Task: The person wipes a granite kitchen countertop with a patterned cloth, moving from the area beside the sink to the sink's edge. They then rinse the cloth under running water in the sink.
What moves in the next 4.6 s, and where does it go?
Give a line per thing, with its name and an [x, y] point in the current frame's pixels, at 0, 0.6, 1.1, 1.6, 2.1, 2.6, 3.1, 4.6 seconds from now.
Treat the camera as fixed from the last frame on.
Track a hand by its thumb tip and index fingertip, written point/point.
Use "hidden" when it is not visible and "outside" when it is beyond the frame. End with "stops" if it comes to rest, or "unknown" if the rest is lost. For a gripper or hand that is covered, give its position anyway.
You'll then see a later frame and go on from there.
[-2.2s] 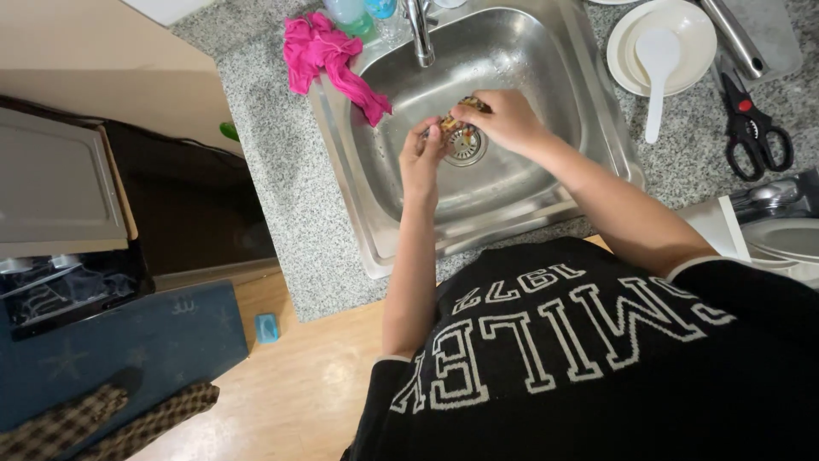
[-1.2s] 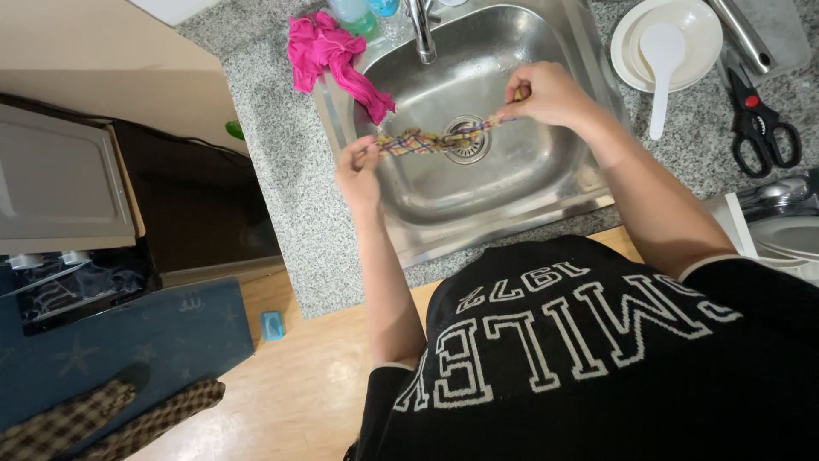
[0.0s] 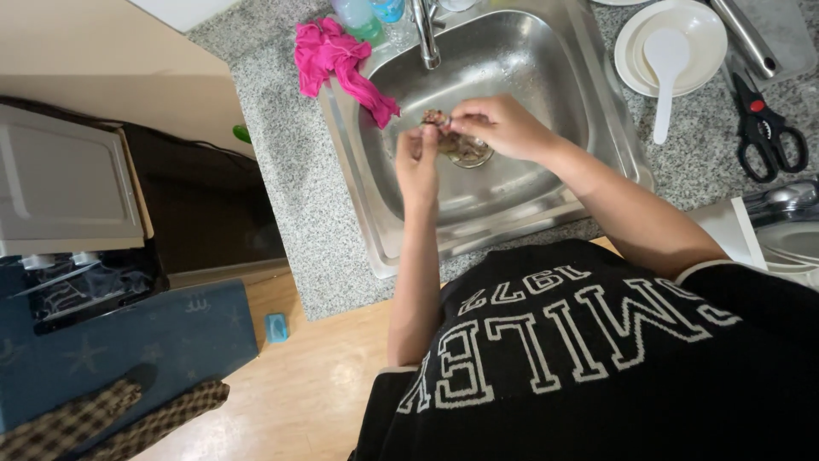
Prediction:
multicolored plaid cloth: [453, 137] [502, 110] [460, 125] [392, 194] [337, 221] [260, 230] [183, 226] [248, 167]
left hand: [429, 128]/[426, 131] [417, 130]/[423, 127] [434, 140]/[449, 132] [396, 195]/[359, 162] [337, 231]/[309, 225] [251, 234]/[213, 243] [178, 258]/[177, 261] [258, 168]/[237, 148]
right hand: [456, 128]/[451, 126] [491, 65]/[487, 76] [488, 72]/[490, 86] [415, 190]/[385, 121] [362, 211]/[329, 201] [267, 211]/[272, 207] [217, 250]/[227, 241] [243, 172]/[239, 140]

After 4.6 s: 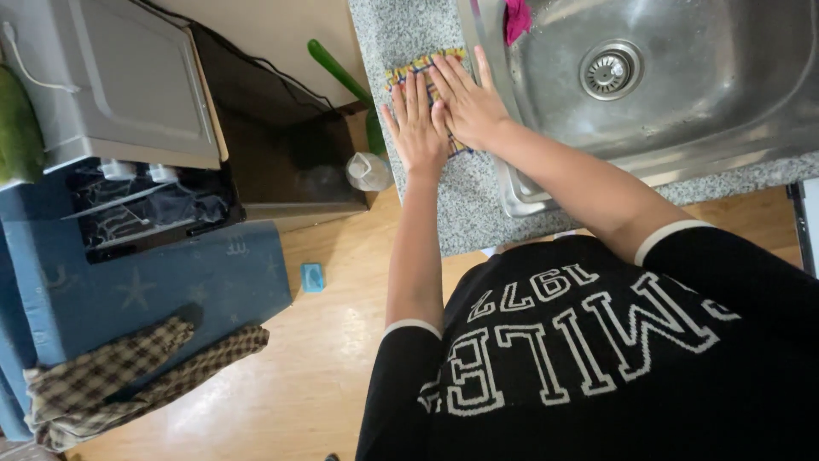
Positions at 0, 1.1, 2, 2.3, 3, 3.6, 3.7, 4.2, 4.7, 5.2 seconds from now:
multicolored plaid cloth: [431, 100] [459, 158] [447, 73] [441, 75] [450, 147] [466, 188] [465, 190] [458, 183] [438, 144] [434, 126]
left hand: [440, 103]/[420, 76] [469, 164]/[451, 135] [447, 77]/[430, 49] [444, 79]/[425, 52] [462, 154]/[430, 133] [485, 197]/[446, 183] [484, 198]/[446, 184] [472, 181]/[438, 163] [451, 143]/[422, 119] [442, 128]/[416, 104]
right hand: [431, 105]/[428, 66] [466, 165]/[462, 129] [447, 80]/[444, 41] [440, 83]/[438, 42] [455, 156]/[445, 119] [476, 200]/[455, 168] [478, 200]/[455, 171] [469, 187]/[454, 159] [445, 146]/[438, 114] [438, 134]/[432, 97]

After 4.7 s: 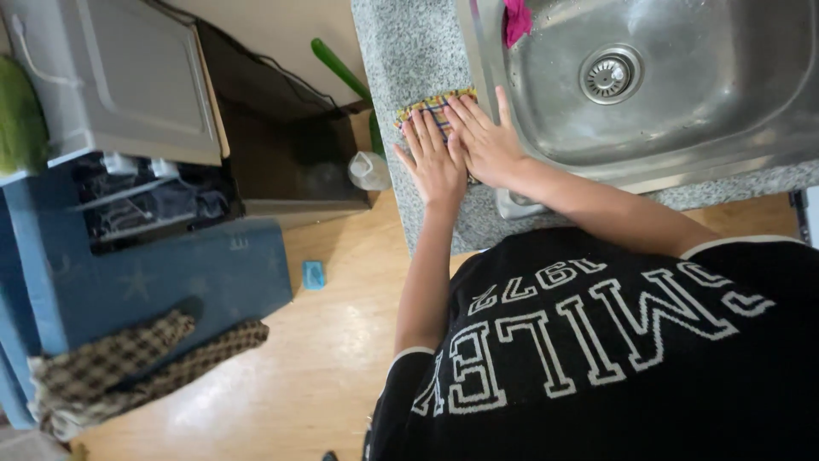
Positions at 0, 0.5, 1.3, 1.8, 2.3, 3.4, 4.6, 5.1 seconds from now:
multicolored plaid cloth: [443, 137] [439, 118] [465, 144] [473, 128] [471, 93] [476, 156] [475, 92] [471, 70]
left hand: [456, 136]/[427, 112] [447, 121]/[421, 97] [462, 156]/[444, 129] [476, 131]/[459, 102] [472, 95]/[456, 64] [481, 166]/[462, 137] [483, 89]/[467, 57] [476, 68]/[459, 38]
right hand: [450, 138]/[443, 106] [443, 126]/[437, 88] [479, 162]/[473, 123] [485, 146]/[479, 107] [483, 107]/[476, 66] [483, 174]/[485, 145] [489, 104]/[485, 57] [479, 76]/[483, 34]

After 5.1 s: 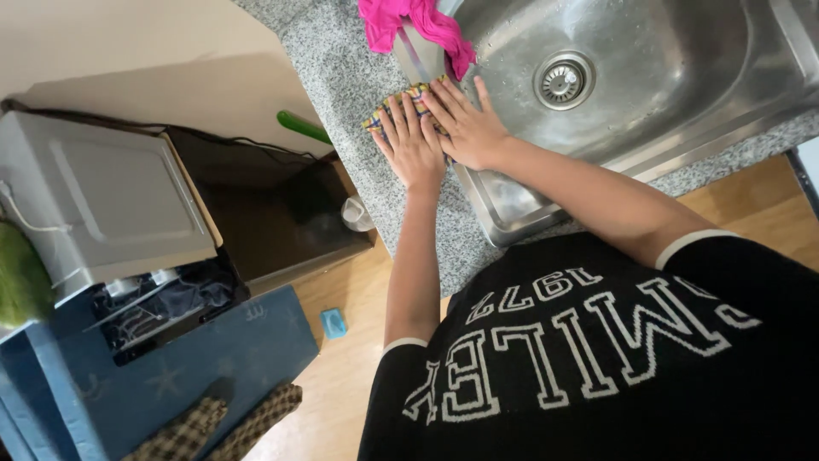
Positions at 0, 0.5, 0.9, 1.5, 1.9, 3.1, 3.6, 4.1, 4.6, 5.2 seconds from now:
multicolored plaid cloth: [420, 124] [427, 159] [438, 197] [446, 227] [441, 214] [410, 174] [412, 191] [425, 224] [430, 229] [406, 176]
left hand: [426, 119]/[403, 96] [437, 157]/[408, 137] [449, 195]/[416, 180] [459, 221]/[423, 207] [449, 207]/[414, 193] [415, 164]/[381, 151] [424, 186]/[386, 173] [435, 216]/[397, 207] [442, 215]/[404, 203] [415, 164]/[389, 142]
right hand: [427, 132]/[422, 91] [445, 173]/[431, 131] [457, 209]/[438, 172] [462, 243]/[444, 207] [455, 230]/[437, 192] [421, 185]/[404, 150] [427, 205]/[410, 170] [443, 233]/[422, 199] [449, 239]/[430, 203] [424, 191]/[411, 149]

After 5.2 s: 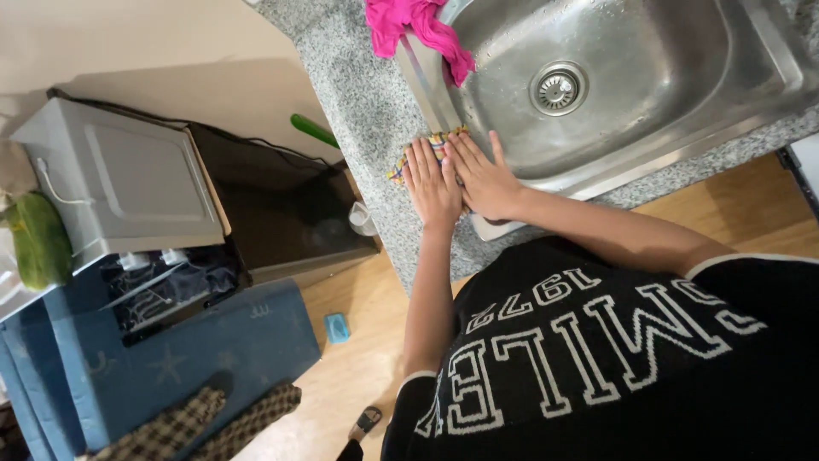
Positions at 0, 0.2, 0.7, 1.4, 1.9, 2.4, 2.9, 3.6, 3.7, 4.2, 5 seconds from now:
multicolored plaid cloth: [440, 172] [436, 153] [427, 122] [436, 152] [444, 158] [438, 123] [432, 97] [432, 119] [436, 133] [451, 175] [466, 195]
left hand: [449, 159]/[424, 139] [445, 139]/[420, 119] [434, 111]/[409, 91] [449, 145]/[419, 124] [456, 154]/[426, 132] [447, 115]/[418, 95] [439, 87]/[410, 67] [445, 116]/[416, 97] [450, 127]/[420, 109] [464, 172]/[434, 154] [479, 190]/[446, 174]
right hand: [457, 186]/[446, 145] [449, 168]/[441, 124] [439, 141]/[430, 94] [454, 172]/[444, 127] [457, 177]/[451, 135] [448, 141]/[443, 96] [436, 114]/[435, 69] [452, 142]/[437, 95] [455, 152]/[443, 108] [471, 197]/[456, 155] [488, 215]/[471, 176]

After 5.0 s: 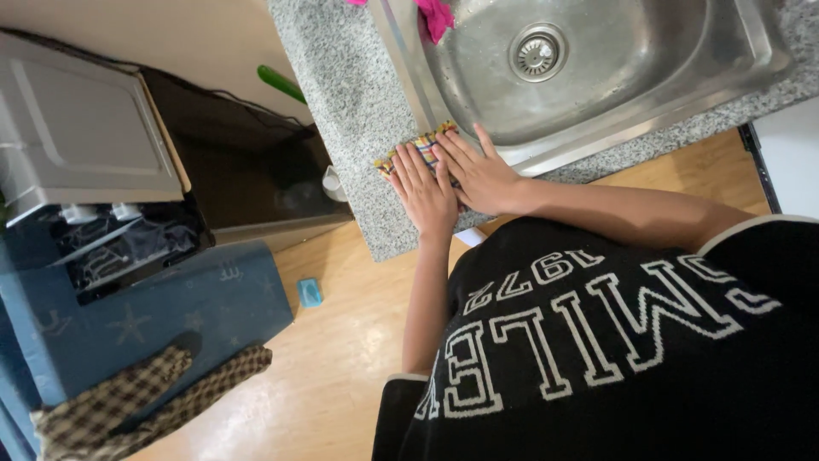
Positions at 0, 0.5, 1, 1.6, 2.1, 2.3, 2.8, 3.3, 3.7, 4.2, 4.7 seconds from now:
multicolored plaid cloth: [430, 169] [419, 159] [411, 142] [404, 124] [394, 111] [392, 112] [391, 133] [396, 175] [398, 195] [385, 184] [374, 177]
left hand: [444, 164]/[410, 145] [426, 152]/[395, 136] [419, 136]/[387, 121] [412, 116]/[378, 100] [401, 102]/[368, 87] [400, 102]/[366, 87] [401, 128]/[366, 115] [406, 170]/[373, 161] [408, 192]/[373, 183] [392, 178]/[356, 170] [381, 169]/[348, 163]
right hand: [452, 190]/[436, 149] [438, 182]/[421, 136] [430, 166]/[413, 120] [417, 144]/[404, 101] [404, 132]/[396, 87] [399, 130]/[394, 86] [406, 151]/[393, 112] [416, 194]/[394, 155] [422, 212]/[395, 176] [400, 201]/[373, 165] [391, 191]/[366, 155]

